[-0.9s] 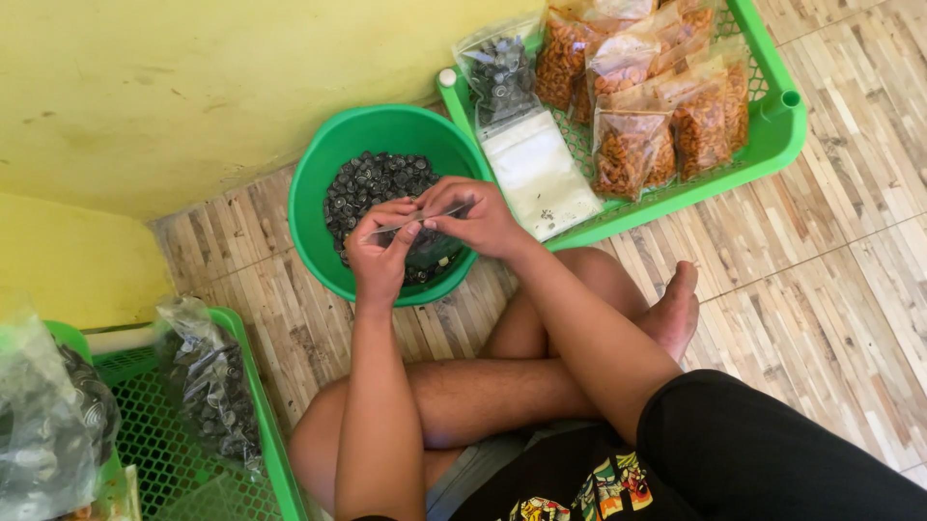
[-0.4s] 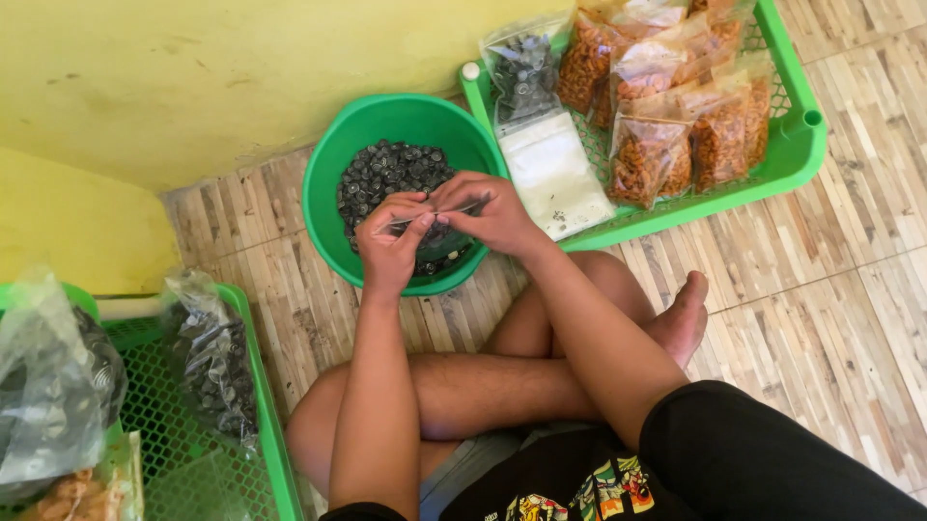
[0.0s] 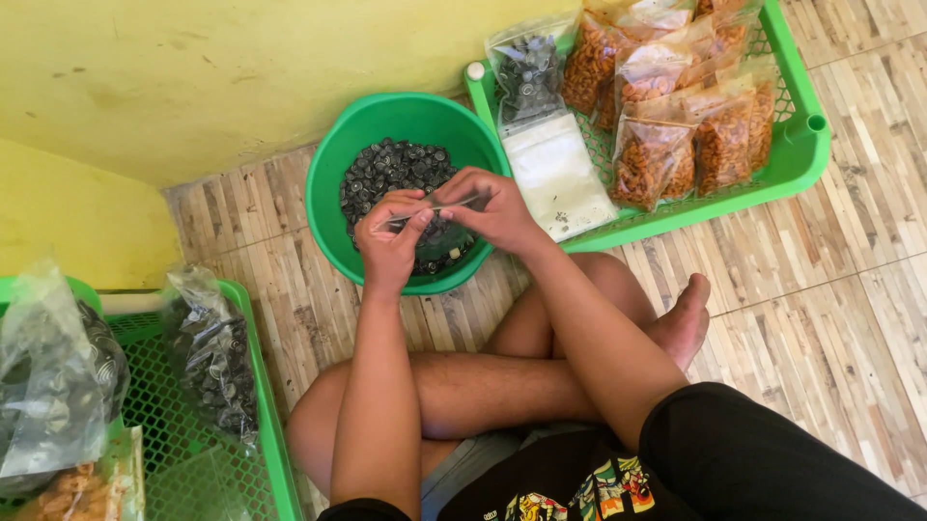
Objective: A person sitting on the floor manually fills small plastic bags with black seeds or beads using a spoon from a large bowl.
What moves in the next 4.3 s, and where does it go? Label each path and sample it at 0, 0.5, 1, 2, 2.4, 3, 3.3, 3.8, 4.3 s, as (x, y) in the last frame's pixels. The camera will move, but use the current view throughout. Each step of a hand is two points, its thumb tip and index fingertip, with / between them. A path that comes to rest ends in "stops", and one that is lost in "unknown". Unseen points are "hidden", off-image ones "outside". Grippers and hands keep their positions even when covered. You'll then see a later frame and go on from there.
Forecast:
clear zip bag of black beads: (442, 234) (437, 236) (438, 241) (437, 229) (436, 223) (435, 219) (439, 211) (394, 184) (400, 165)
left hand: (432, 209)/(425, 210) (433, 211)/(425, 211) (439, 215)/(428, 214) (425, 206)/(417, 208) (415, 202)/(412, 201) (429, 206)/(411, 188) (465, 235)/(425, 193) (411, 199)/(393, 191) (389, 196)/(385, 221)
right hand: (440, 214)/(445, 205) (436, 219)/(442, 211) (439, 217)/(444, 211) (447, 205)/(454, 200) (447, 203)/(454, 196) (443, 194)/(443, 187) (452, 182)/(451, 175) (431, 243)/(430, 196) (431, 224)/(431, 192)

